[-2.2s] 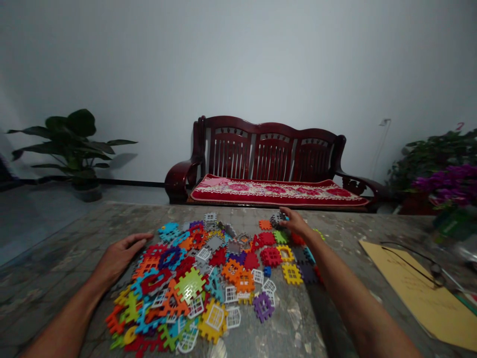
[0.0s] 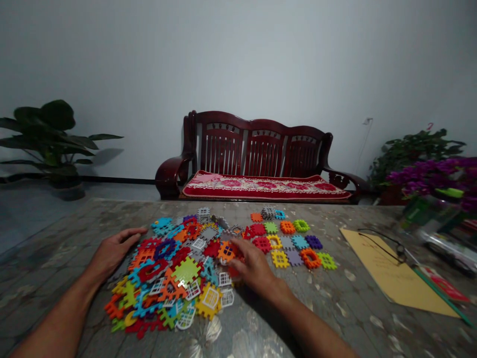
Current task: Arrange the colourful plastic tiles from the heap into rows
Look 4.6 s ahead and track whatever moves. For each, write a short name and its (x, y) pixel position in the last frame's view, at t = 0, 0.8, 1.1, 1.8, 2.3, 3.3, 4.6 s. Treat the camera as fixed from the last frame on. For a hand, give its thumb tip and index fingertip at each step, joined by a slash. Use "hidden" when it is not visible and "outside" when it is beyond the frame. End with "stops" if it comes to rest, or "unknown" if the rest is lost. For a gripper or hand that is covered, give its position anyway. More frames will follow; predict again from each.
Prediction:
orange window tile: (227, 253) (239, 245) (234, 263) (232, 270) (230, 270) (226, 271) (230, 276)
right hand: (232, 263)/(225, 241) (245, 256)/(240, 233) (242, 272)/(231, 246) (240, 276)/(217, 271) (230, 269)/(226, 263) (234, 280)/(222, 267) (230, 299)/(225, 260)

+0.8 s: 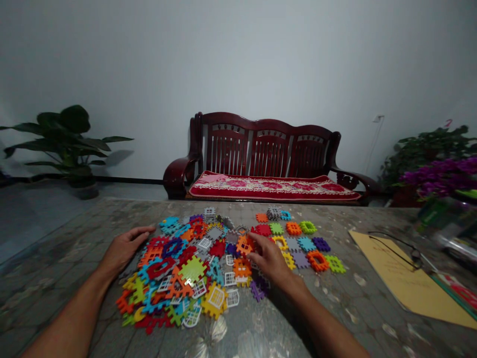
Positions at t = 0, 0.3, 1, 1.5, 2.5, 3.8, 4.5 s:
orange window tile: (244, 246) (239, 263) (237, 270) (235, 270) (231, 272) (235, 276) (294, 227)
right hand: (250, 256)/(245, 234) (247, 273)/(236, 246) (245, 277)/(222, 271) (236, 270)/(231, 263) (239, 281)/(227, 267) (235, 299)/(230, 260) (297, 232)/(293, 219)

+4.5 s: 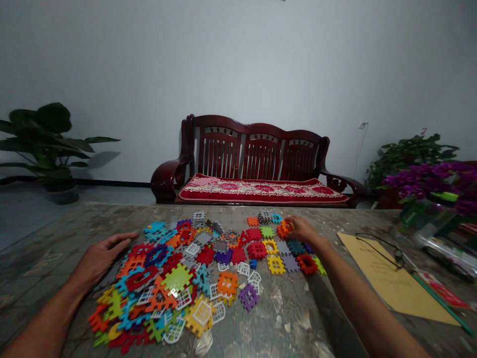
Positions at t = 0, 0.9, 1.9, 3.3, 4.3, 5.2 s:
orange window tile: (227, 282) (227, 282) (225, 284) (222, 287) (222, 296) (283, 229)
right hand: (287, 236)/(284, 222) (276, 236)/(268, 225) (223, 293)/(218, 283) (225, 307)/(209, 282) (226, 312)/(218, 297) (282, 230)/(277, 217)

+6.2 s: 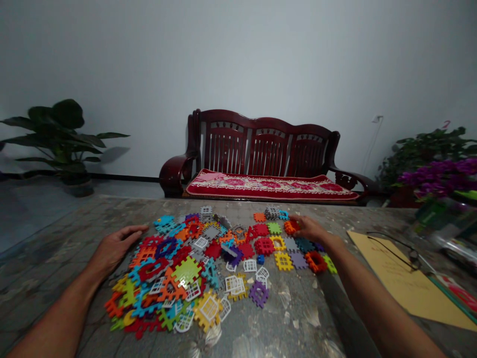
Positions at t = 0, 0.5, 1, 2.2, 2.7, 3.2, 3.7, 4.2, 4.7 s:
solid grey square tile: (230, 251) (230, 251) (228, 251) (229, 269) (226, 271) (224, 277) (222, 276) (289, 233) (295, 241)
right hand: (294, 235)/(287, 219) (259, 242)/(251, 231) (241, 248)/(233, 236) (229, 281)/(223, 258) (224, 281)/(221, 265) (223, 296)/(216, 267) (221, 290)/(215, 266) (286, 243)/(279, 226) (294, 251)/(286, 234)

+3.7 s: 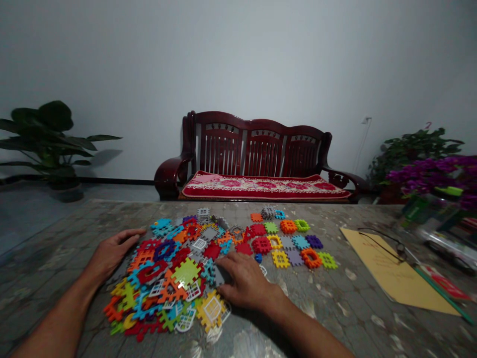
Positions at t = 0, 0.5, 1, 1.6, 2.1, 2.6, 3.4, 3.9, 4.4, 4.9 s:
solid grey square tile: (221, 275) (285, 231) (290, 239) stops
right hand: (220, 289)/(214, 266) (282, 240)/(276, 224) (290, 248)/(282, 232) (291, 247)/(282, 235) (307, 238)/(298, 229) (320, 251)/(305, 237) (319, 245)/(308, 233) (304, 248)/(294, 238) (305, 245)/(298, 235) (314, 265)/(302, 253)

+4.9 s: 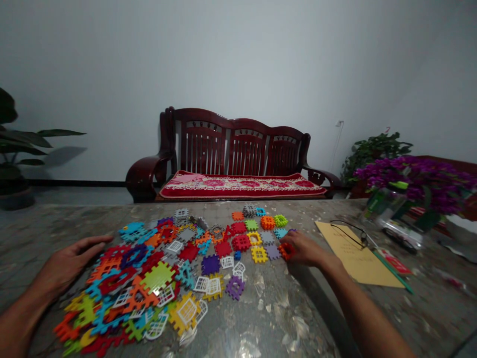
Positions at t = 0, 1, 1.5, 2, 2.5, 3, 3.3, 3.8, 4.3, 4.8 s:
heap of colourful plastic tiles: (151, 277) (151, 277) (151, 277) (151, 277) (151, 278) (153, 277) (151, 283) (144, 288) stops
left hand: (104, 240)/(109, 240) (103, 240)/(108, 241) (104, 241)/(109, 241) (105, 241)/(110, 238) (118, 243)/(125, 236) (144, 227)/(152, 223) (147, 240)/(155, 236) (118, 239)/(125, 235) (100, 248)/(108, 245) (99, 250)/(104, 249)
right hand: (290, 258)/(280, 248) (309, 259)/(297, 254) (277, 257)/(263, 250) (268, 262)/(257, 253) (229, 269)/(219, 251) (197, 230)/(199, 222) (191, 241)/(193, 232) (199, 240)/(205, 230) (211, 240)/(204, 231) (203, 245)/(201, 236)

